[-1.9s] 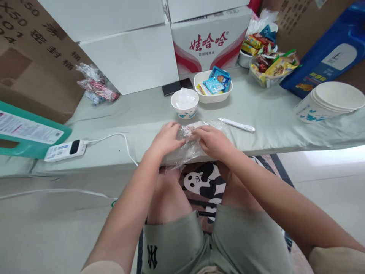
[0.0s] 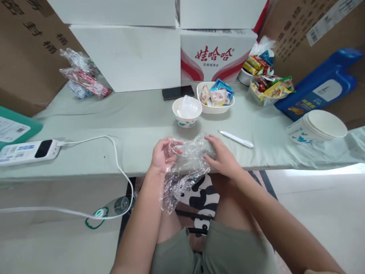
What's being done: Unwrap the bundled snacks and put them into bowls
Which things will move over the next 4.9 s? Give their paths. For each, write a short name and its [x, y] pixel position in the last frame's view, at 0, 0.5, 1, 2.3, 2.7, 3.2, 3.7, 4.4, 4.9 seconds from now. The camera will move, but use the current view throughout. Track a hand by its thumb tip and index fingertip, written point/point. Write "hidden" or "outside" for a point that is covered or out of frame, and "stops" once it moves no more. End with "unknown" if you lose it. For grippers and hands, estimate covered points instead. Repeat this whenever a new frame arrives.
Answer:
clear plastic wrap: [185, 164] [184, 154] [185, 151] [193, 161] [198, 164] [201, 176] [213, 161] [209, 147] [208, 153]
left hand: [172, 142]/[170, 144] [168, 136]/[166, 134] [178, 176]/[180, 170] [156, 150]/[153, 140] [182, 166]/[187, 162] [186, 155]/[192, 150] [208, 158]/[194, 135] [203, 147]/[198, 145] [196, 145]/[196, 141]
right hand: [208, 154]/[205, 138] [218, 154]/[208, 142] [207, 160]/[205, 151] [226, 157]/[229, 147] [237, 170]/[240, 159] [213, 165]/[211, 155] [230, 156]/[234, 147] [216, 149]/[219, 143] [224, 153]/[219, 153]

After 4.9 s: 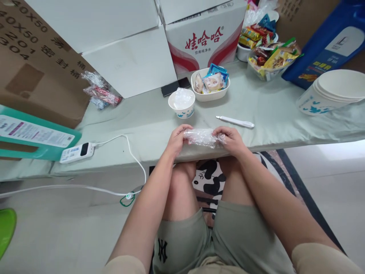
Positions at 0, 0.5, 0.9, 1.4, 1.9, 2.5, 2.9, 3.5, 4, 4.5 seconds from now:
clear plastic wrap: [202, 138] [202, 134] [199, 135] [195, 132] [195, 133] [184, 102] hidden hidden hidden hidden
left hand: [190, 132]/[190, 129] [192, 135]/[188, 123] [191, 137]/[189, 124] [185, 133]/[187, 124] [192, 135]/[194, 132] [185, 104]/[188, 104] [183, 111]/[185, 109] [182, 99]/[183, 95] [151, 120]/[157, 116] [135, 130]/[137, 126]
right hand: [217, 136]/[213, 137] [217, 128]/[217, 131] [211, 130]/[211, 128] [205, 137]/[204, 139] [205, 138]/[201, 134] [205, 137]/[202, 138] [204, 136]/[201, 139] [204, 139]/[202, 141] [202, 142]/[203, 144] [157, 130]/[162, 128]

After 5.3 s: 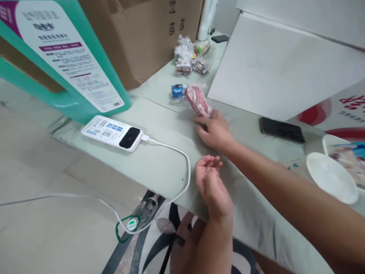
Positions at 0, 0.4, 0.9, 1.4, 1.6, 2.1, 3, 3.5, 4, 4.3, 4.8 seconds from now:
red snack stick bundle: [199, 102] [274, 190] [281, 208] [310, 227] [312, 229] [320, 238] [322, 236] [320, 238] [320, 234] [330, 230] [331, 228]
clear plastic wrap: hidden hidden hidden hidden hidden hidden hidden [330, 244] [331, 242] [354, 247] [334, 230]
white utility knife: outside outside [363, 237] outside outside outside outside outside stops
left hand: [211, 166]/[209, 160] [262, 183]/[261, 172] [284, 207]/[274, 178] [325, 250]/[317, 210] [325, 250]/[318, 208] [329, 254]/[324, 217] [331, 245]/[318, 218] [307, 211]/[302, 214] [300, 203]/[301, 211] [297, 199]/[296, 206] [294, 208]/[300, 208]
right hand: [199, 127]/[195, 121] [335, 256]/[319, 247] outside outside outside outside outside outside/[352, 257] outside/[359, 260] outside outside

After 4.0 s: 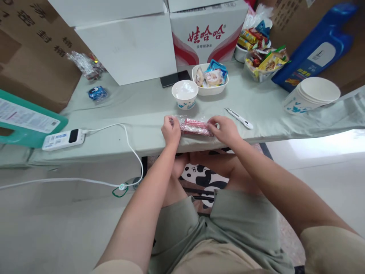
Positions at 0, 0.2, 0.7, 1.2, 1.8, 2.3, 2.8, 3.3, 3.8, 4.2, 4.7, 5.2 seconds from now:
red snack stick bundle: [194, 126] [199, 122] [197, 120] [205, 126] [202, 125] [200, 131] [204, 134] [261, 92] [226, 75] [208, 66] stops
clear plastic wrap: [193, 126] [203, 121] [192, 120] [197, 129] [202, 138] [199, 140] [199, 138] [206, 132] [206, 131] [205, 131] [197, 137] [202, 140]
right hand: [209, 126]/[207, 126] [230, 116]/[229, 116] [212, 116]/[210, 116] [216, 136]/[215, 139] [215, 129]/[209, 119] [207, 130]/[196, 122] [211, 134]/[206, 129] [249, 94]/[250, 93] unknown

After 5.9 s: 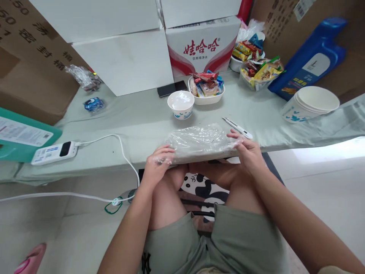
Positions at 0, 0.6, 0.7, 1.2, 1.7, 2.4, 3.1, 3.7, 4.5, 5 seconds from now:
clear plastic wrap: [200, 142] [198, 146] [199, 145] [199, 157] [207, 152] [207, 149] [203, 137] [210, 128] [180, 104] hidden
left hand: [171, 155]/[174, 160] [167, 145]/[164, 132] [168, 144]/[165, 131] [155, 142]/[152, 131] [202, 139]/[201, 137] [194, 139]/[195, 134] [193, 142]/[193, 125] [167, 130]/[169, 131] [162, 128]/[165, 129] [163, 128]/[167, 129]
right hand: [231, 141]/[231, 147] [233, 139]/[236, 127] [231, 140]/[232, 129] [214, 155]/[208, 156] [209, 142]/[204, 144] [210, 137]/[209, 137] [207, 134]/[214, 122] [204, 127]/[212, 125] [182, 103]/[177, 106] [180, 115]/[178, 114]

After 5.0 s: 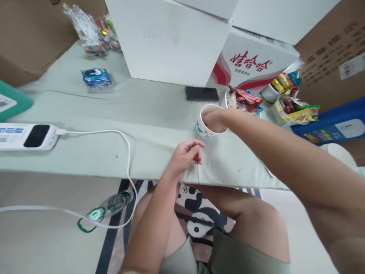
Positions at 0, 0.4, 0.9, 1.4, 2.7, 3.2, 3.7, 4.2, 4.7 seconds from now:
blue wrapped snack bundle: [96, 78] [96, 78] [96, 78] [109, 92] [229, 154] [228, 153] [225, 151] [225, 154] [224, 160]
white utility knife: [264, 159] [264, 159] hidden hidden [264, 157] [258, 165] [263, 176] [273, 170] [273, 170]
left hand: [204, 147]/[204, 148] [176, 135]/[181, 139] [146, 138]/[148, 142] [142, 140]/[147, 145] [241, 163]/[224, 145] [230, 149]/[224, 142] [223, 146]/[218, 140] [225, 154]/[223, 155] [221, 157]/[228, 151]
right hand: [210, 129]/[210, 128] [203, 116]/[208, 118] [135, 105]/[116, 90] [112, 102]/[102, 87] [267, 164]/[266, 162] [258, 176]/[248, 165] [261, 181]/[256, 171] [237, 165]/[229, 153] [239, 172]/[232, 175]

